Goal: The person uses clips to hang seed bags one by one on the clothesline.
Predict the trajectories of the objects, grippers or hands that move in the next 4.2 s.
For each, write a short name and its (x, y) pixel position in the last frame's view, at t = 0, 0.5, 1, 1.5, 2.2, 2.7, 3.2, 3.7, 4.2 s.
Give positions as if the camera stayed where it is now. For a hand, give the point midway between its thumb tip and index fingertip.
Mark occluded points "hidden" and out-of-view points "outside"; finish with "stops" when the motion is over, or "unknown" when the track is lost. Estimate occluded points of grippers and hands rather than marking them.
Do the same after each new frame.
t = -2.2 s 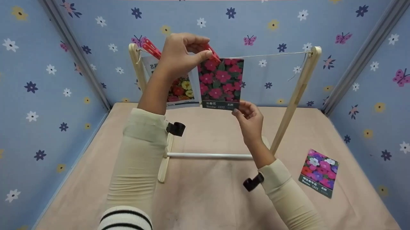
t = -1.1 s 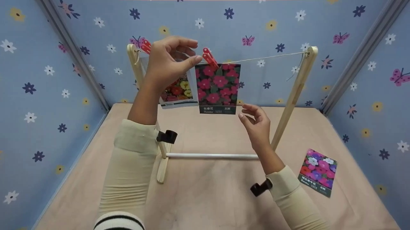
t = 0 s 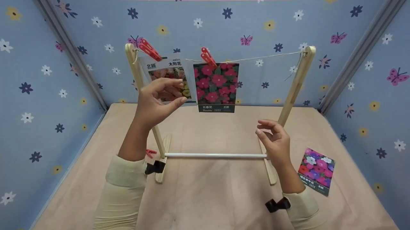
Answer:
left hand: (179, 88) (173, 107) (160, 121) (147, 129) (137, 137) (132, 144) (133, 149) (139, 151) (142, 149)
right hand: (254, 123) (266, 130) (281, 134) (298, 140) (314, 152) (323, 158) (328, 165) (328, 169) (322, 177)

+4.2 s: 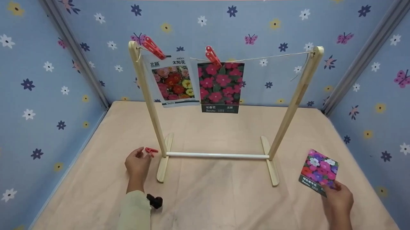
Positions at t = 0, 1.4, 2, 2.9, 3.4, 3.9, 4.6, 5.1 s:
seed bag with purple, pink and white flowers: (319, 172) (319, 171) (316, 170) (317, 171) (317, 168) (320, 168) (321, 166) (318, 162)
red clip: (151, 151) (149, 153) (150, 154) (150, 154) (148, 153) (145, 156) (152, 154) (161, 150)
left hand: (143, 148) (146, 152) (144, 153) (141, 154) (141, 153) (138, 154) (144, 151) (154, 147)
right hand: (325, 180) (321, 182) (318, 180) (323, 183) (327, 180) (329, 178) (325, 176) (320, 170)

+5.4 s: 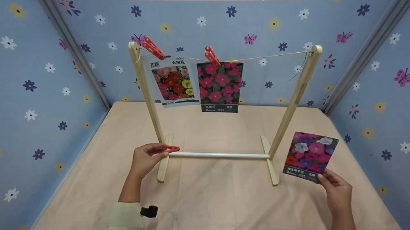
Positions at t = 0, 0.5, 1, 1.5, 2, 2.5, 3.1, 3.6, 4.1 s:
seed bag with purple, pink and white flowers: (310, 158) (294, 157) (286, 149) (279, 140) (277, 131) (277, 122) (275, 112) (274, 107) (274, 102)
red clip: (172, 149) (188, 151) (201, 147) (216, 136) (225, 122) (232, 104) (241, 82) (253, 65) (256, 52)
left hand: (163, 146) (180, 147) (192, 143) (206, 133) (215, 118) (221, 100) (231, 77) (244, 59) (245, 44)
right hand: (314, 167) (299, 165) (291, 159) (285, 150) (285, 140) (286, 132) (285, 123) (285, 118) (287, 114)

